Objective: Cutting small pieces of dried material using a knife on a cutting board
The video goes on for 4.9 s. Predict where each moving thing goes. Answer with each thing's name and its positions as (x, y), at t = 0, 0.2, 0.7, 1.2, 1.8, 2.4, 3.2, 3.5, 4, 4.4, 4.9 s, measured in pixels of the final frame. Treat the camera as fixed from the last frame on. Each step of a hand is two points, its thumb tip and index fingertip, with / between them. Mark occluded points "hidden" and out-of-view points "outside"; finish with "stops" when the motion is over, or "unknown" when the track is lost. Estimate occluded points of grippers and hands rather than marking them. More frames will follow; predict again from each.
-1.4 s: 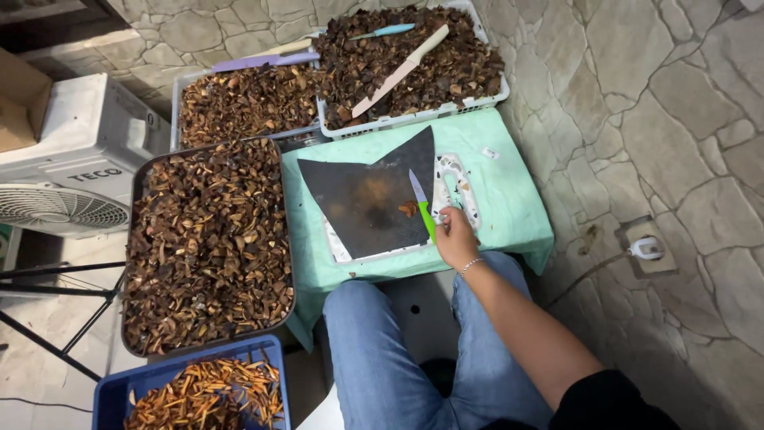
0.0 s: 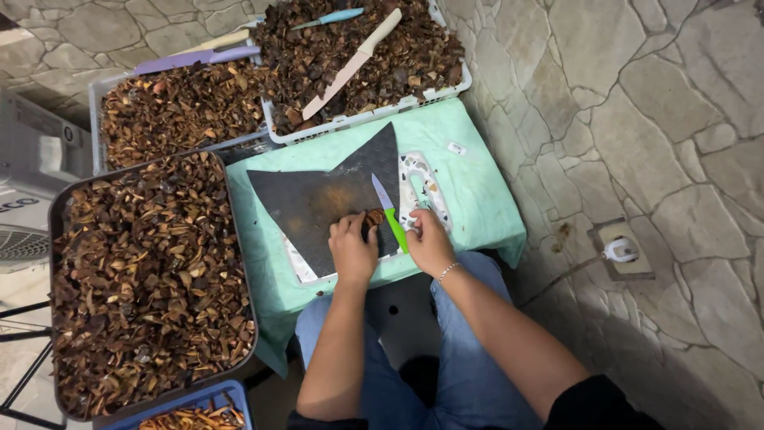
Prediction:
green-handled paring knife: (389, 211) (389, 211) (404, 211) (369, 240) stops
left hand: (374, 231)/(364, 215) (362, 238)/(352, 222) (348, 249)/(338, 231) (352, 243)/(341, 229) stops
right hand: (411, 232)/(412, 216) (409, 233)/(410, 218) (405, 239)/(409, 216) (384, 262)/(371, 237) (383, 265)/(369, 242) (379, 260)/(367, 235) (380, 269)/(363, 242) (377, 261)/(363, 235) (375, 262)/(361, 238) (378, 263)/(358, 239) (379, 260)/(364, 235)

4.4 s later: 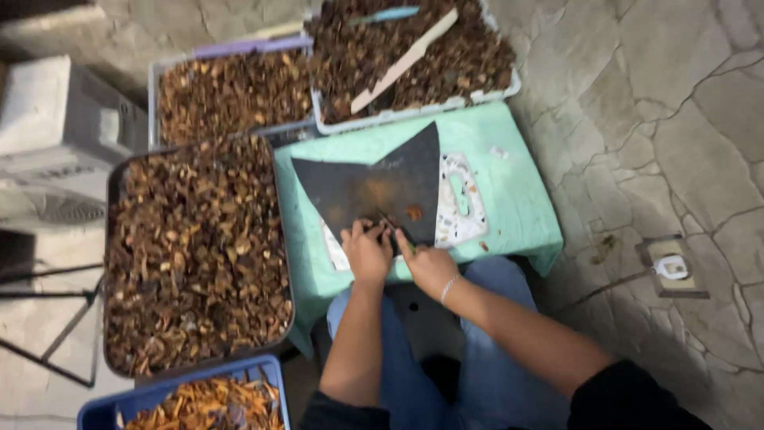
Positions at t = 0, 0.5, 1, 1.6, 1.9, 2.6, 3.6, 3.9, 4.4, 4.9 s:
left hand: (388, 233)/(383, 226) (389, 232)/(382, 224) (387, 233)/(381, 227) (396, 233)/(386, 222) (391, 232)/(388, 229) (379, 235)/(381, 231) (206, 399)/(202, 389) (245, 369)/(233, 357) (380, 251)/(376, 241) (391, 238)/(388, 235)
right hand: (416, 259)/(398, 234) (418, 256)/(406, 230) (421, 258)/(407, 236) (421, 251)/(412, 226) (420, 252)/(417, 224) (420, 260)/(417, 235) (427, 258)/(426, 233) (428, 258)/(427, 232) (432, 254)/(431, 230) (434, 250)/(432, 227)

